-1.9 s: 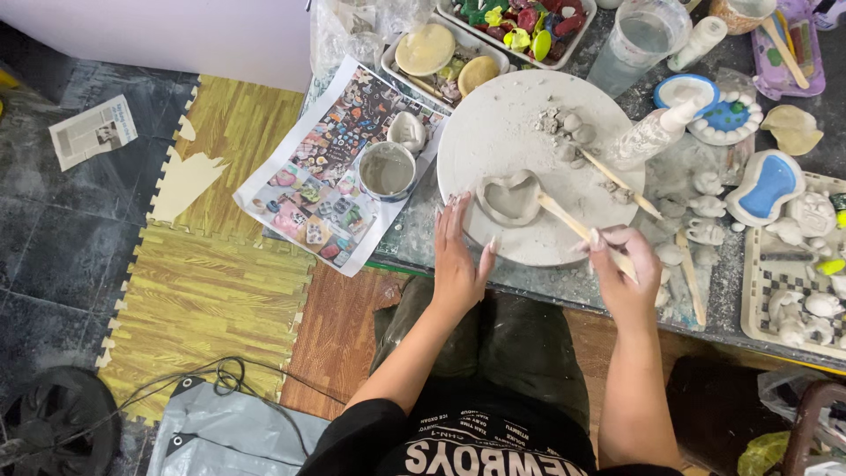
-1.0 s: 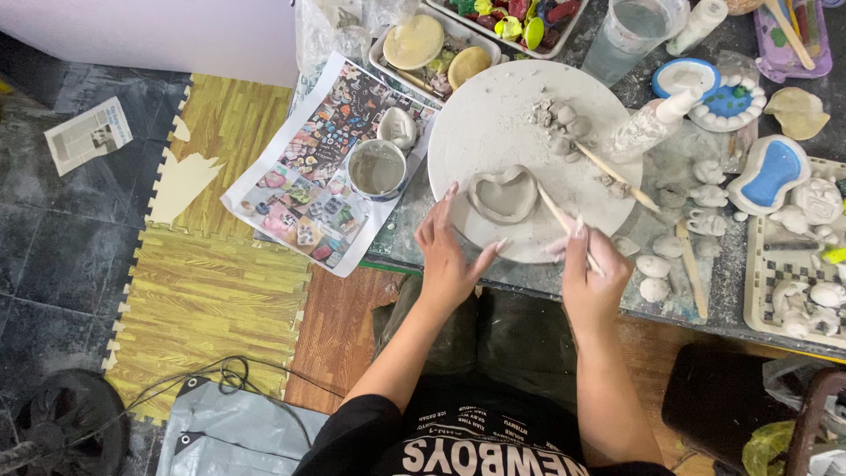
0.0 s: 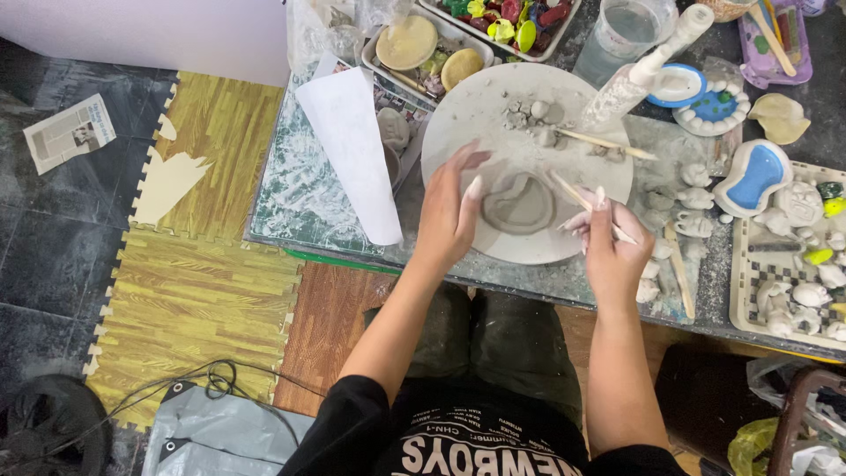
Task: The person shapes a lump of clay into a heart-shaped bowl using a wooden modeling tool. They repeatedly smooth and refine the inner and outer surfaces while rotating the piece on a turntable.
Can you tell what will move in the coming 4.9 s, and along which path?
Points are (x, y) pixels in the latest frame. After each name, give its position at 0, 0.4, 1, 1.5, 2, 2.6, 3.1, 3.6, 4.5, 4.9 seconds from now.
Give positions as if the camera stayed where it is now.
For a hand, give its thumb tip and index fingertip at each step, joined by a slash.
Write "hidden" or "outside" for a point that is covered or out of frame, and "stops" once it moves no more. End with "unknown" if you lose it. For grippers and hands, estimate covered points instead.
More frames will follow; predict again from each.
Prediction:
wooden modeling tool: (592, 208) (619, 252) (620, 225) (638, 225) (590, 225) (588, 224) (633, 197) (641, 198) (628, 228) (644, 229)
heart-shaped clay bowl: (517, 204) (518, 202) (532, 204) (536, 203) (543, 205) (544, 202) (549, 204) (547, 201) (542, 202) (519, 203)
left hand: (477, 183)/(473, 144) (524, 158)/(542, 144) (535, 150)/(549, 135) (526, 150)/(543, 134) (541, 158)/(562, 145) (541, 157)/(565, 139) (533, 152)/(548, 124) (536, 153)/(547, 124) (533, 157)/(545, 129) (515, 147)/(540, 136)
right hand: (600, 203)/(583, 191) (628, 245)/(618, 235) (627, 226)/(624, 221) (646, 205)/(628, 223) (584, 224)/(591, 223) (586, 219)/(595, 222) (638, 178)/(634, 199) (655, 179)/(635, 195) (627, 218)/(630, 229) (644, 222)/(641, 225)

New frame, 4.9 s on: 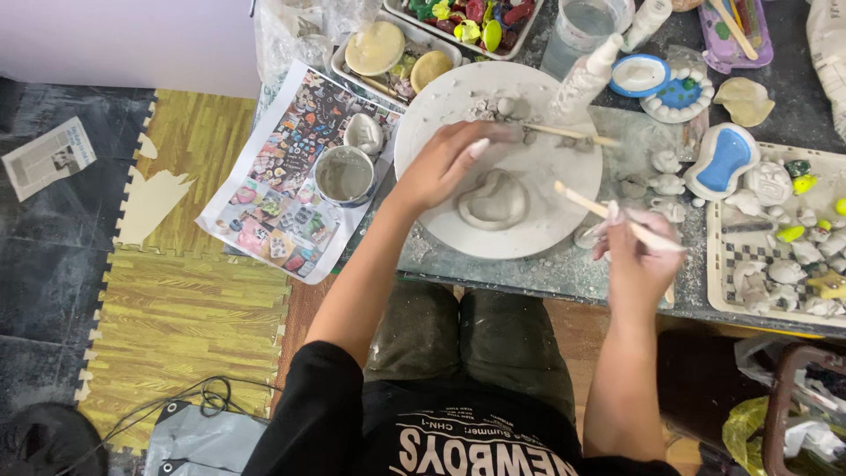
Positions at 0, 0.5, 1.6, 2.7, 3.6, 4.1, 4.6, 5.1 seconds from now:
wooden modeling tool: (617, 219) (544, 234) (556, 254) (653, 224) (649, 193) (684, 236) (699, 257) (664, 205)
heart-shaped clay bowl: (493, 201) (477, 196) (477, 195) (553, 163) (551, 140) (553, 149) (560, 161) (555, 154)
left hand: (484, 147)/(508, 135) (438, 186)/(450, 168) (437, 196)/(446, 172) (496, 210)/(502, 183) (534, 231)/(538, 206) (521, 217)/(523, 194) (513, 192)/(514, 151) (517, 196)/(514, 144)
right hand: (617, 213)/(615, 216) (543, 227)/(539, 236) (569, 247)/(554, 250) (660, 228)/(666, 221) (642, 187)/(642, 184) (681, 231)/(749, 221) (673, 260)/(681, 218) (646, 212)/(645, 197)

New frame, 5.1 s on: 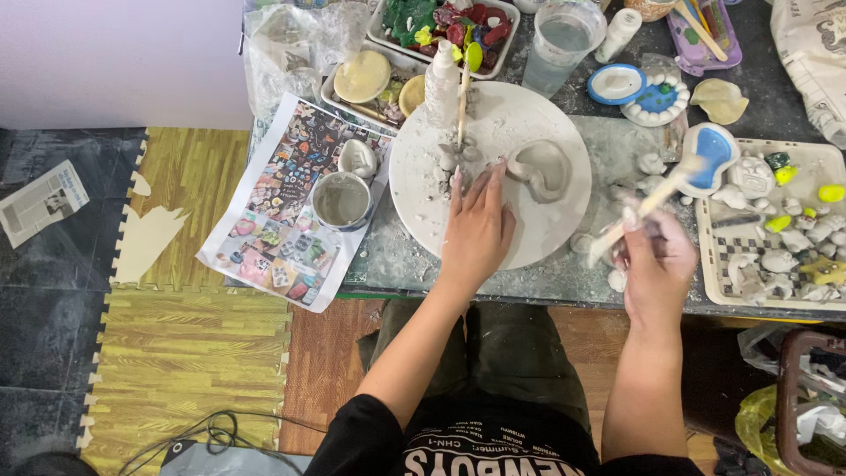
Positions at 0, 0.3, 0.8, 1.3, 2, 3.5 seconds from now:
wooden modeling tool: (645, 209) (633, 209) (589, 182) (579, 171) (570, 174) (560, 165)
right hand: (629, 217)/(627, 203) (633, 221)/(621, 190) (571, 181)/(567, 179) (560, 171)/(557, 172) (554, 178)/(556, 175) (550, 170)/(552, 166)

